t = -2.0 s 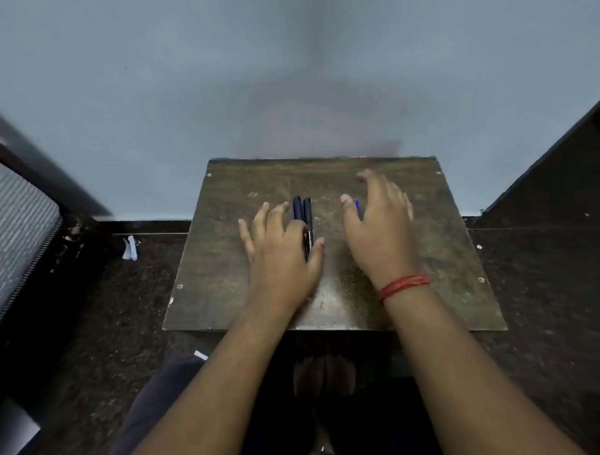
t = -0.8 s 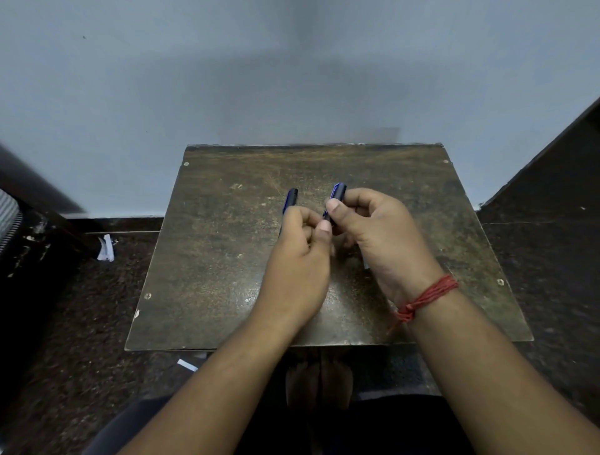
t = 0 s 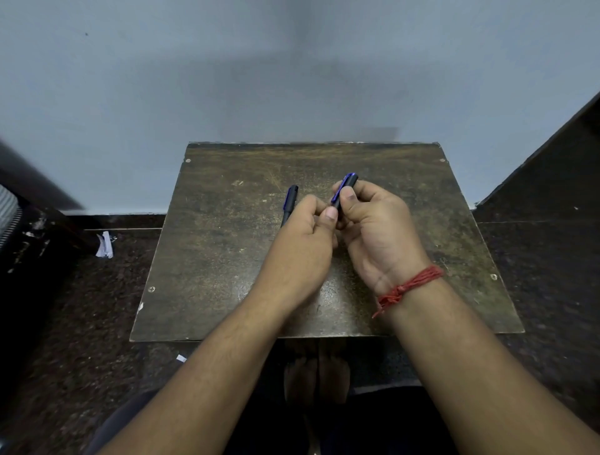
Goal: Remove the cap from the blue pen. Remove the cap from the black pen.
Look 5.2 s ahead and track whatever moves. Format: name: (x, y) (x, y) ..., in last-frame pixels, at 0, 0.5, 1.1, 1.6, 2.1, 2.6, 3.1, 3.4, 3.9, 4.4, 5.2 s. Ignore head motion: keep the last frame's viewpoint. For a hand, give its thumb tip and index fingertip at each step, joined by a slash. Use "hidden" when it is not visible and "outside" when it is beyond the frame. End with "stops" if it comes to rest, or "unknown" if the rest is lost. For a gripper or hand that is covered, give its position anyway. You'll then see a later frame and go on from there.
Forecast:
black pen barrel: (331, 208) (318, 209) (305, 209) (326, 218) (331, 216) (328, 214) (332, 216) stops
black pen cap with blue clip: (345, 188) (386, 181) (376, 210) hidden hidden hidden hidden hidden hidden hidden hidden
black pen grip with blue tip: hidden (323, 193) (311, 193) (333, 205) (342, 196) (334, 199) (341, 196) (336, 197) (337, 197) (344, 193) (343, 193)
left hand: (334, 207)/(340, 224) (314, 205)/(325, 221) (303, 205)/(314, 218) (324, 216)/(331, 225) (327, 215)/(332, 234) (323, 211)/(340, 232) (327, 212)/(343, 233) (322, 216)/(341, 231) stops
right hand: (338, 193)/(335, 190) (380, 182)/(378, 177) (376, 206)/(390, 217) (331, 187)/(341, 207) (332, 194)/(339, 202) (337, 186)/(340, 186) (337, 189)/(340, 188) (342, 194)/(335, 184) (340, 193)/(332, 185) (349, 190)/(340, 186) (337, 189)/(343, 191)

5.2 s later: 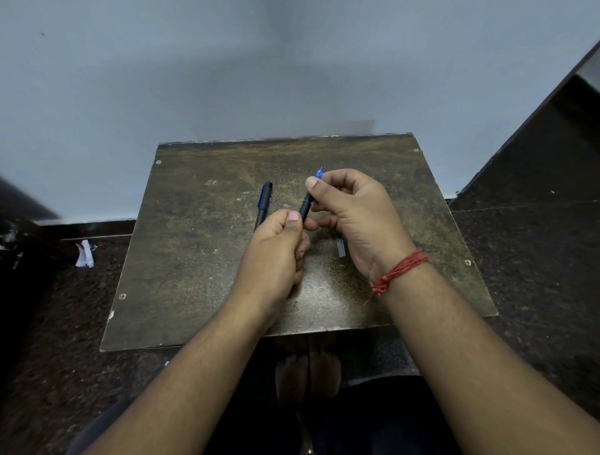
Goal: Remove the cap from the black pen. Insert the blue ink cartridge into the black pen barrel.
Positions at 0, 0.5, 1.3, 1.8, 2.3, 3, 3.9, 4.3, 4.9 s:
black pen barrel: (303, 213) (304, 213) (305, 213) (305, 212) (311, 215) (304, 210) (303, 209) (315, 216) (307, 211)
black pen grip with blue tip: (313, 187) (315, 186) (317, 186) (318, 182) (363, 156) (366, 199) hidden hidden (370, 209)
blue ink refill: hidden hidden hidden hidden (322, 195) (316, 190) (316, 187) (352, 179) (400, 206)
right hand: (307, 183)/(314, 185) (311, 183)/(314, 182) (324, 189)/(313, 177) (325, 188)/(316, 174) (361, 159)/(366, 150) (368, 199)/(371, 197) (309, 187)/(311, 204) (362, 158)/(361, 168) (395, 180)/(394, 188)

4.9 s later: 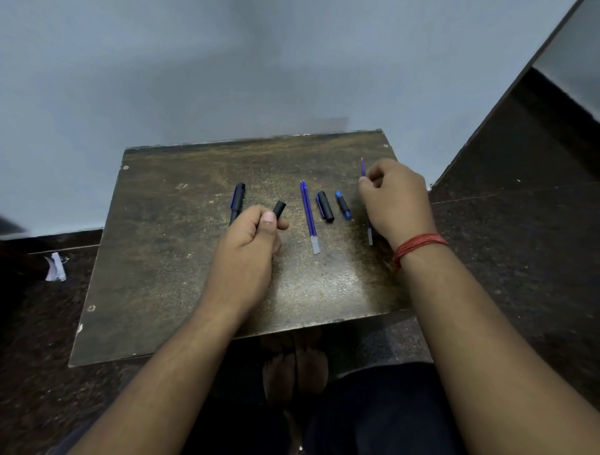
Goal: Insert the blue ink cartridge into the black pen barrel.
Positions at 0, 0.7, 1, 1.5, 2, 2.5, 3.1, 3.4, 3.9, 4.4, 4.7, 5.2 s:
black pen barrel: (278, 210) (279, 210) (277, 210) (277, 208) (277, 207) (250, 198) (249, 194) (259, 197) (277, 206) (280, 207) stops
blue ink refill: (366, 201) (362, 209) (358, 203) (348, 191) (348, 191) (348, 191) (348, 191) hidden hidden hidden hidden hidden
blue ink refill: (308, 217) (308, 217) (308, 217) (304, 215) (292, 212) (286, 205) (279, 208) (307, 181) (330, 165) (320, 168) (314, 171) (298, 189)
left hand: (267, 211)/(286, 227) (268, 212)/(287, 227) (266, 210)/(287, 228) (266, 210)/(285, 226) (265, 208)/(284, 226) (243, 201)/(264, 215) (243, 199)/(267, 208) (256, 203)/(269, 213) (271, 211)/(278, 224) (275, 213)/(281, 225) (279, 215)/(285, 225) (279, 213)/(287, 224)
right hand: (365, 176)/(364, 184) (355, 187)/(361, 190) (335, 175)/(338, 180) (313, 211)/(314, 211) (304, 212)/(307, 218) (291, 211)/(304, 219) (276, 209)/(279, 203) (303, 183)/(308, 183) (324, 165)/(327, 165) (316, 167)/(318, 167) (309, 172)/(311, 174) (302, 167)/(299, 182)

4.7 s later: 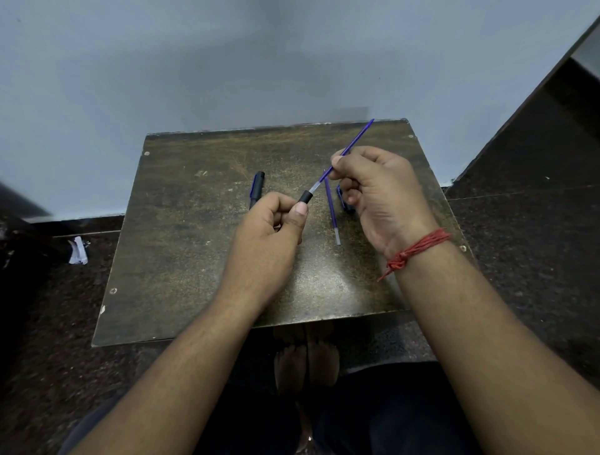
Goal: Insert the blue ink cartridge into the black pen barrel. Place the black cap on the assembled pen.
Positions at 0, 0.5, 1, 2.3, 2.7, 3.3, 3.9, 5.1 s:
black pen grip with blue tip: hidden hidden hidden (357, 190) (360, 154) (345, 151) (346, 151) (316, 175)
blue ink refill: (339, 159) (322, 177) (314, 181) (307, 170) (307, 171) (316, 178) (318, 180) hidden
left hand: (299, 204)/(305, 215) (300, 203)/(307, 214) (296, 201)/(305, 213) (289, 196)/(298, 209) (289, 198)/(298, 209) (297, 203)/(304, 217) stops
right hand: (332, 160)/(335, 163) (326, 155)/(321, 170) (319, 156)/(316, 172) (360, 186)/(370, 191) (357, 148)/(367, 159) (344, 149)/(360, 141) (344, 150)/(357, 142) (305, 178)/(315, 158)

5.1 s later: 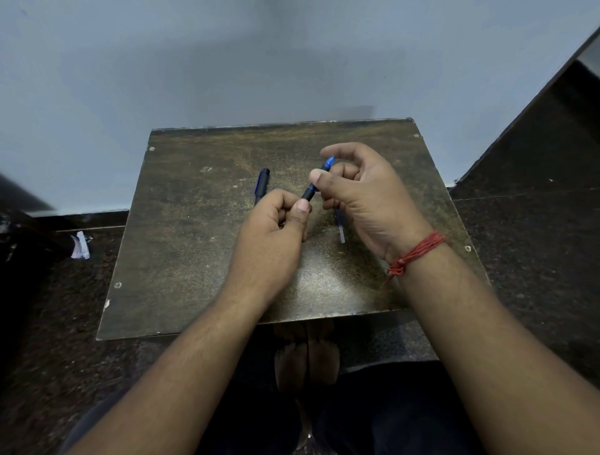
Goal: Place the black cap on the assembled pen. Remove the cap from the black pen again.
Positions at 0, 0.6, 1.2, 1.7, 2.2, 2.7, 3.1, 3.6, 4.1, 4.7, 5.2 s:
black pen barrel: (307, 195) (310, 195) (308, 193) (307, 193) (307, 192) (307, 193) (308, 193) (307, 193) (310, 195) (294, 198) (294, 193)
black pen grip with blue tip: (322, 173) (324, 172) (321, 171) (320, 171) (319, 171) (319, 172) (320, 173) (317, 176) (320, 177) (312, 171) (306, 170)
right hand: (311, 175)/(321, 156) (316, 165)/(325, 168) (317, 163)/(322, 164) (320, 163)/(321, 162) (322, 164)/(317, 161) (324, 164)/(317, 160) (320, 163)/(317, 163) (321, 160)/(321, 166) (324, 162)/(320, 165) (339, 146)/(335, 144) (348, 183)/(355, 180)

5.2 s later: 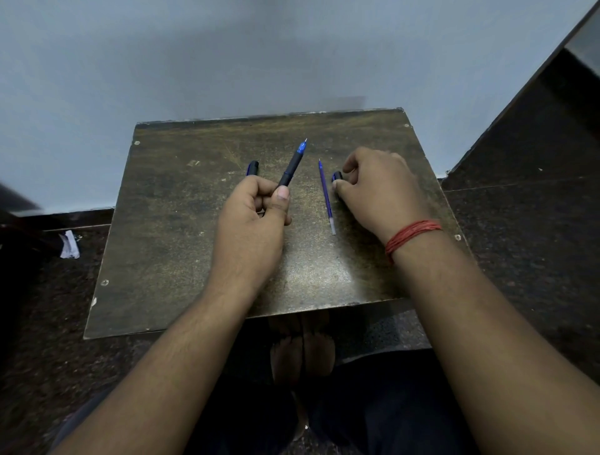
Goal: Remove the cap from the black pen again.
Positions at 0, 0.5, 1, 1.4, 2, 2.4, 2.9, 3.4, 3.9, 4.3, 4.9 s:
black pen barrel: (282, 185) (284, 185) (296, 192) (297, 192) (283, 191) (281, 185) (375, 154) (370, 185) (365, 212) hidden hidden
black pen cap with blue clip: (338, 179) (340, 175) (341, 135) (339, 141) (301, 161) (296, 151) (366, 129) (347, 165) (343, 166) hidden hidden
black pen grip with blue tip: (294, 161) (297, 161) (311, 171) (312, 172) hidden hidden hidden hidden hidden hidden hidden
capped black pen with blue clip: (252, 169) (252, 169) (252, 169) (252, 169) (252, 169) (252, 169) (252, 169) (248, 186) (251, 194) (293, 175) (306, 180)
left hand: (282, 184)/(288, 200) (283, 184)/(289, 200) (294, 193)/(298, 206) (295, 194)/(299, 206) (283, 197)/(287, 207) (283, 187)/(288, 197) (271, 177)/(276, 187) (250, 192)/(242, 189) (248, 199)/(240, 198) (282, 197)/(284, 193) (296, 185)/(314, 206)
right hand: (338, 174)/(345, 171) (342, 178)/(340, 176) (343, 131)/(344, 132) (341, 138)/(341, 133) (299, 161)/(304, 148) (285, 165)/(302, 129) (363, 138)/(374, 148) (341, 166)/(367, 171) (354, 145)/(364, 161) (285, 159)/(295, 176) (310, 159)/(303, 166)

